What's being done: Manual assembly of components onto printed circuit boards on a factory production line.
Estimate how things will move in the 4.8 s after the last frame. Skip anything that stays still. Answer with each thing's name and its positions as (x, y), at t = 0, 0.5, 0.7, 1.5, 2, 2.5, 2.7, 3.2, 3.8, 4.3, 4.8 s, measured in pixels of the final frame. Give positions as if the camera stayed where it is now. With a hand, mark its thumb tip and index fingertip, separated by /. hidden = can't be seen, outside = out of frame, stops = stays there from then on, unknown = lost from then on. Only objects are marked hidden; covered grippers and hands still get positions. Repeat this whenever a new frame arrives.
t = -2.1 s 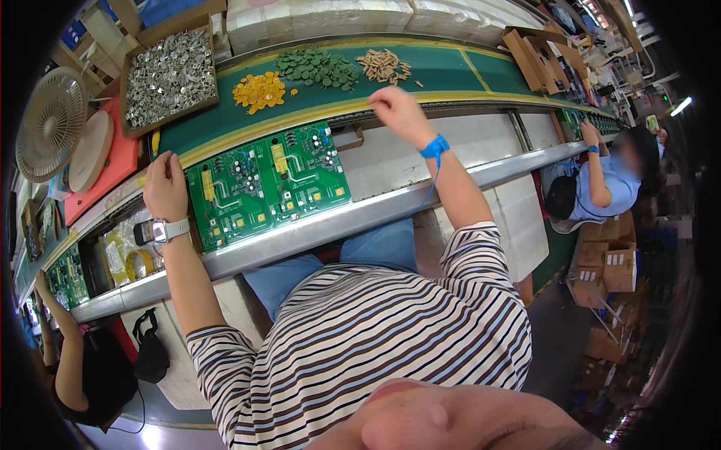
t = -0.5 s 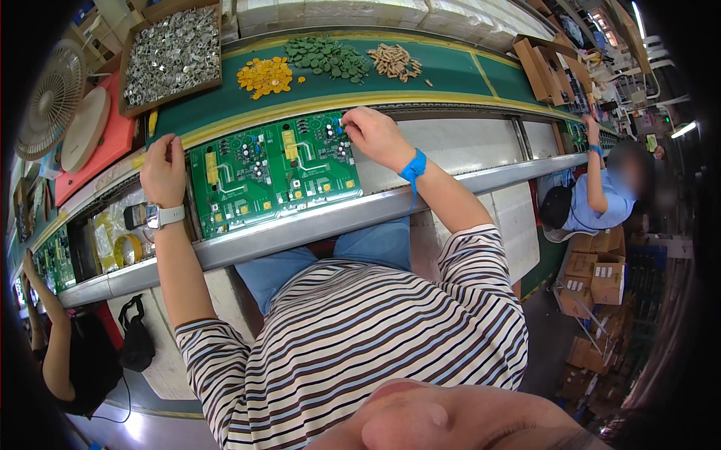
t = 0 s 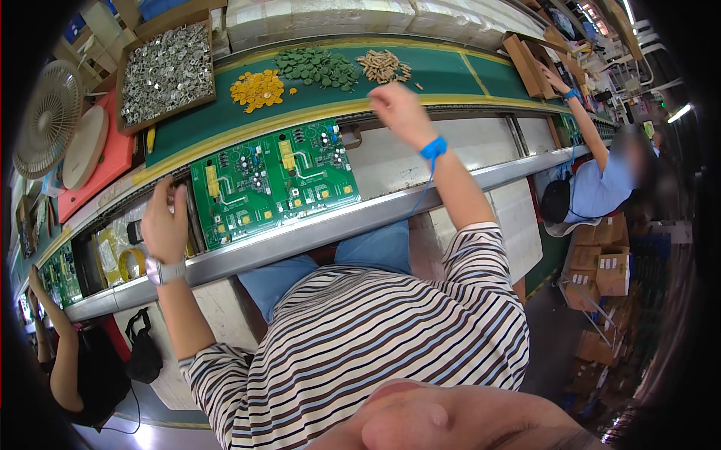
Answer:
green circuit board panel: (276, 180) (305, 171) (334, 165) (341, 160) (341, 160) (341, 160) (341, 160) (408, 143) (510, 131) stops
green circuit board panel: (61, 277) (61, 277) (61, 277) (61, 277) (61, 277) (61, 277) (61, 277) (76, 273) (116, 241) (194, 204) (206, 203)
left hand: (178, 188)/(168, 177) (252, 231)/(229, 201) (297, 238)/(276, 199) (299, 244)/(279, 212) (299, 246)/(281, 211) (109, 253)/(90, 247) (93, 281)/(74, 286) (102, 273)/(84, 274) (168, 270)/(140, 246) (267, 227)/(256, 194) (248, 105)/(246, 107)
right hand: (375, 104)/(373, 94) (389, 87)/(390, 84) (347, 124)/(343, 122) (348, 136)/(346, 130) (350, 132)/(349, 128) (339, 146)/(334, 135) (291, 253)/(274, 239) (361, 206)/(359, 190) (402, 121)/(400, 116) (292, 93)/(292, 92) (286, 157)/(277, 153)

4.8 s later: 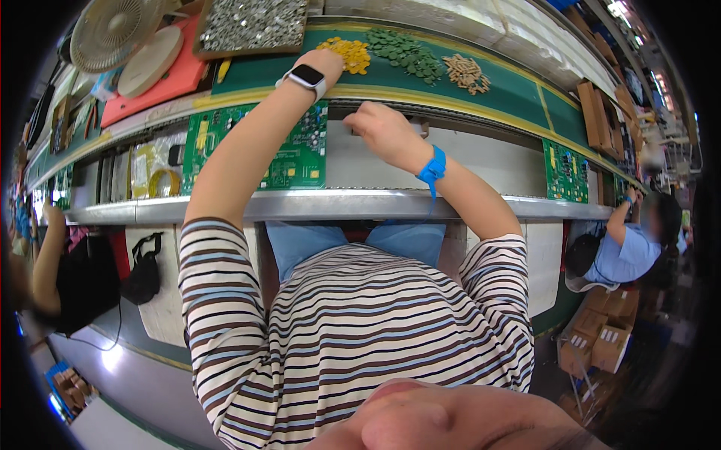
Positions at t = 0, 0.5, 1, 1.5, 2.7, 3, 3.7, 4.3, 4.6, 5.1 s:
green circuit board panel: (259, 146) (259, 146) (259, 146) (259, 146) (259, 146) (259, 146) (259, 146) (259, 146) (270, 144) (286, 146)
left hand: (331, 68)/(328, 69) (268, 103)/(264, 102) (236, 185)/(234, 182) (208, 186)/(206, 184) (200, 186)/(197, 189) (201, 185)/(198, 189) (203, 184)/(200, 187) (202, 188)/(198, 193) (216, 168)/(204, 165) (385, 86)/(384, 73)
right hand: (357, 127)/(350, 121) (278, 183)/(274, 181) (281, 182)/(281, 181) (282, 187)/(284, 184) (354, 78)/(352, 67) (353, 78)/(352, 66) (380, 69)/(379, 57) (442, 74)/(443, 67) (444, 71)/(443, 65) (420, 73)/(415, 66)

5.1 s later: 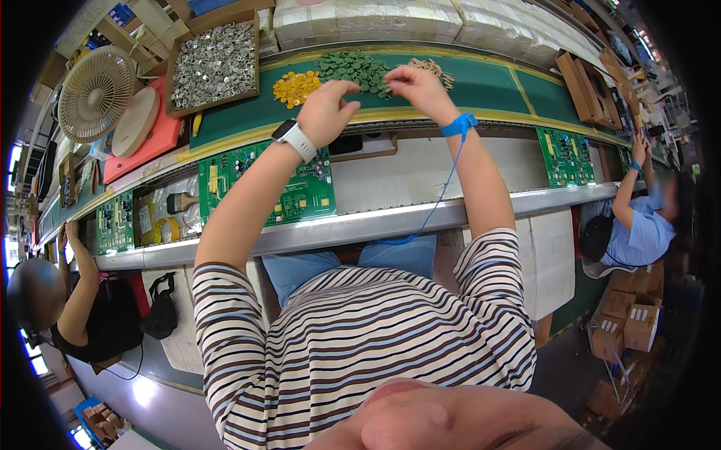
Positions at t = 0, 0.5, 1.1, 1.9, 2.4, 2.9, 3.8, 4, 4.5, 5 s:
left hand: (358, 106)/(355, 93) (324, 125)/(329, 117) (247, 158)/(248, 154) (254, 162)/(254, 156) (256, 161)/(256, 156) (259, 162)/(259, 156) (216, 71)/(208, 64) (217, 73)/(209, 68) (212, 65)/(205, 63) (207, 132)/(208, 122)
right hand: (392, 85)/(386, 79) (342, 130)/(335, 117) (339, 144)/(334, 143) (347, 139)/(339, 139) (347, 138)/(344, 137) (347, 139)/(346, 137) (354, 143)/(350, 142) (354, 146)/(350, 145) (359, 146)/(357, 146) (360, 147)/(359, 147)

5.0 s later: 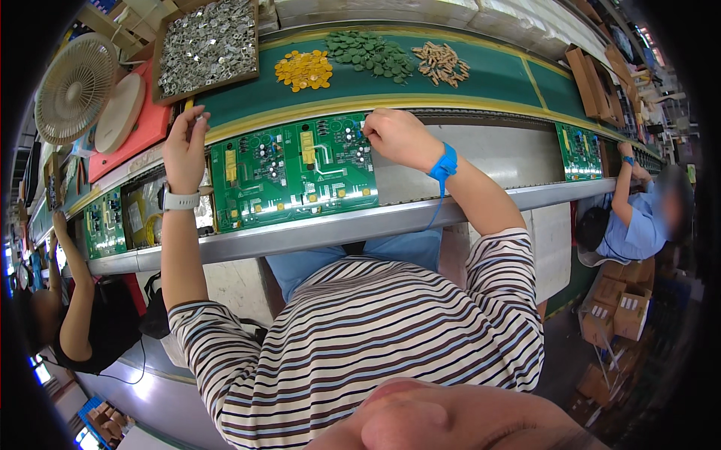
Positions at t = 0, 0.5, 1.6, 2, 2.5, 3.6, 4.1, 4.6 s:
left hand: (202, 120)/(201, 108) (205, 170)/(203, 161) (240, 206)/(239, 199) (228, 168)/(229, 154) (211, 114)/(207, 105) (220, 114)/(217, 109) (372, 76)/(375, 62) (351, 89)/(353, 77)
right hand: (373, 134)/(372, 134) (364, 119)/(360, 110) (227, 61)/(226, 58) (231, 59)/(229, 57) (232, 60)/(235, 56) (338, 178)/(328, 169) (390, 80)/(389, 77) (400, 82)/(398, 76)

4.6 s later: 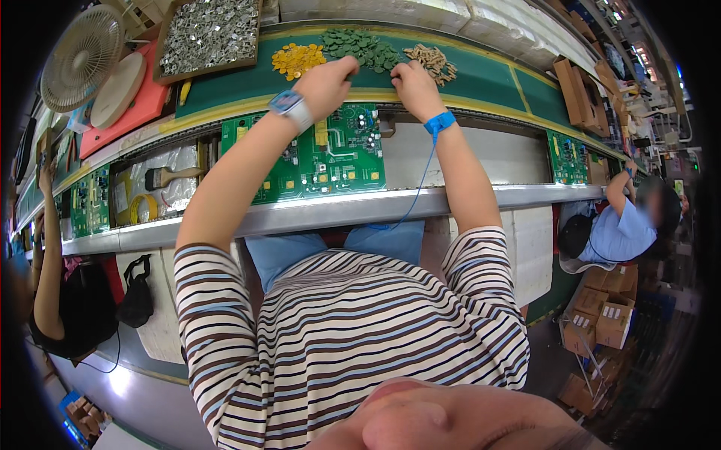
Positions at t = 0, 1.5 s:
left hand: (349, 81)/(352, 70) (238, 180)/(242, 172)
right hand: (395, 81)/(394, 75) (337, 157)/(334, 150)

